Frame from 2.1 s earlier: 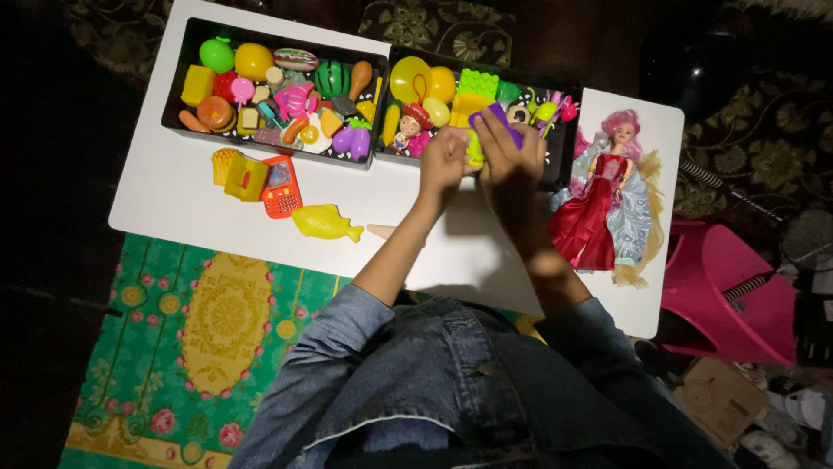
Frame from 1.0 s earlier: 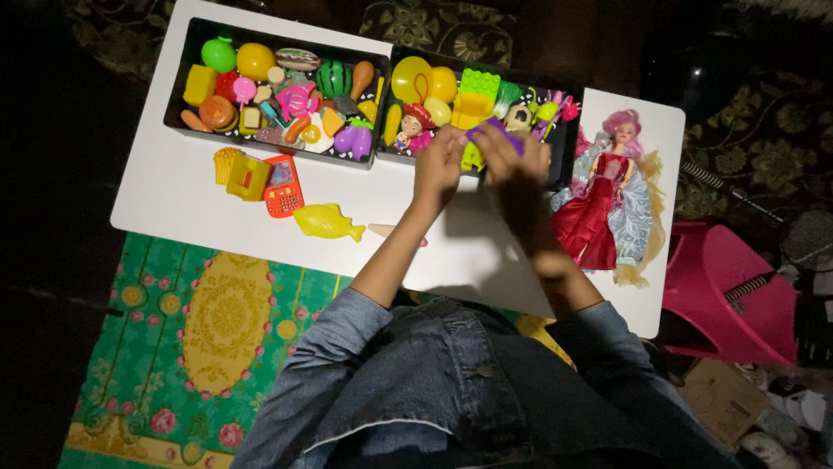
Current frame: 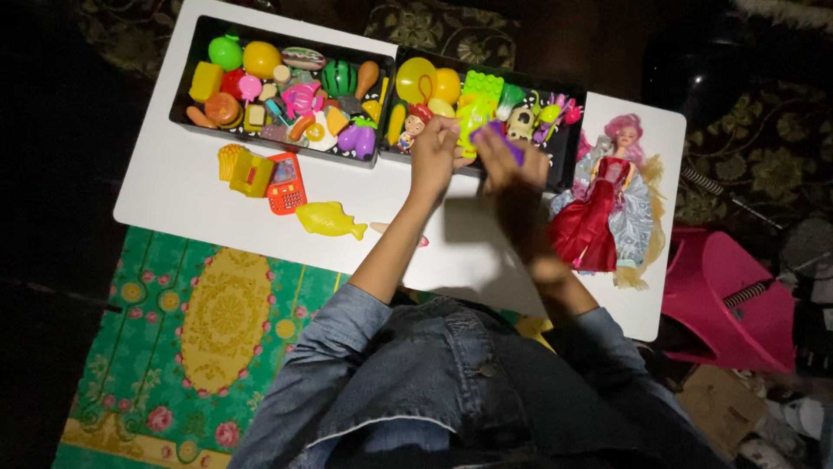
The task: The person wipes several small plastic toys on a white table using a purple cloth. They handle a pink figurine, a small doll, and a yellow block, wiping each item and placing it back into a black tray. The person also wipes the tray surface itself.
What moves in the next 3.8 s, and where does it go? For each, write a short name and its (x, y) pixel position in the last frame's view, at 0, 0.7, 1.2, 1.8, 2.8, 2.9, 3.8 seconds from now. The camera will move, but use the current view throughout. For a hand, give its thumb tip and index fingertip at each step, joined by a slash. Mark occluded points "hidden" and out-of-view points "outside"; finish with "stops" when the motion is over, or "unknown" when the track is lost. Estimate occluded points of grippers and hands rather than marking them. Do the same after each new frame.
lime-green plastic toy fish: (472, 122) (465, 113) (469, 124) (464, 126) (466, 158) (460, 152) (458, 139)
right hand: (492, 171)/(476, 130) (481, 163)/(465, 132) (504, 148)/(490, 113) (498, 150)/(488, 112) (478, 151)/(474, 126) (478, 153)/(469, 122) (475, 166)/(468, 148)

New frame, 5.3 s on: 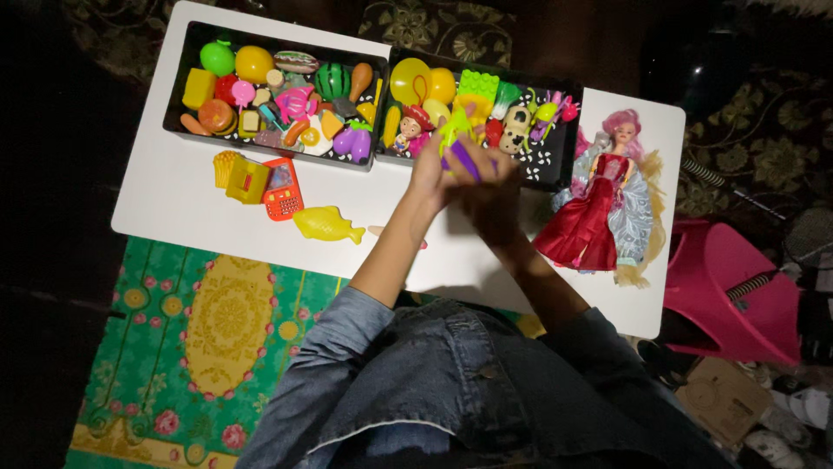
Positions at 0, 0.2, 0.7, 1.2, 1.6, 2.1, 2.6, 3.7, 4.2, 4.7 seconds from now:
purple cloth: (461, 156) (475, 150) (487, 141) (482, 169) (506, 147) (533, 151) (555, 160) (518, 152) (505, 135) (467, 132)
lime-green plastic toy fish: (454, 129) (458, 141) (458, 152) (470, 140) (475, 135) (493, 148) (513, 158) (486, 159) (486, 159) hidden
toy ice cream cone: (377, 231) (377, 231) (377, 231) (377, 231) (377, 231) (377, 231) (377, 231) (409, 239) (444, 159) (466, 110)
left hand: (443, 121)/(472, 111) (440, 124)/(476, 130) (432, 123)/(472, 131) (460, 125)/(470, 121) (461, 137)/(454, 133) (472, 144)/(468, 143) (500, 155)/(486, 148) (412, 252)/(412, 224) (428, 141)/(438, 137) (450, 100)/(466, 104)
right hand: (456, 179)/(447, 153) (460, 167)/(460, 139) (471, 161)/(469, 130) (482, 165)/(475, 138) (496, 137)/(495, 125) (520, 143)/(518, 132) (544, 161)/(549, 157) (511, 156)/(523, 151) (506, 145)/(514, 130) (474, 155)/(461, 128)

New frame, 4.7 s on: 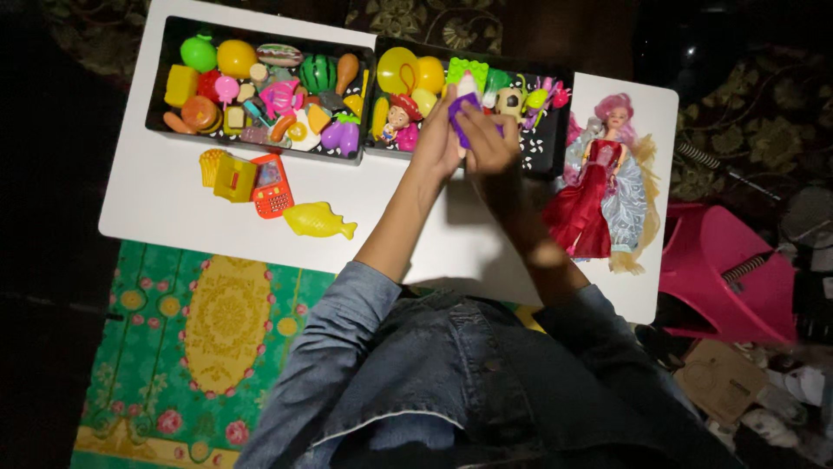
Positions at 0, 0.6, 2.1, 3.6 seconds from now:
purple cloth: (469, 119) (468, 125) (482, 131) (490, 129)
left hand: (448, 87)/(465, 90) (443, 93)/(460, 87) (456, 107)/(452, 106) (475, 96)/(475, 84)
right hand: (475, 142)/(463, 115) (477, 149)/(461, 123) (488, 140)/(481, 118) (493, 144)/(488, 114)

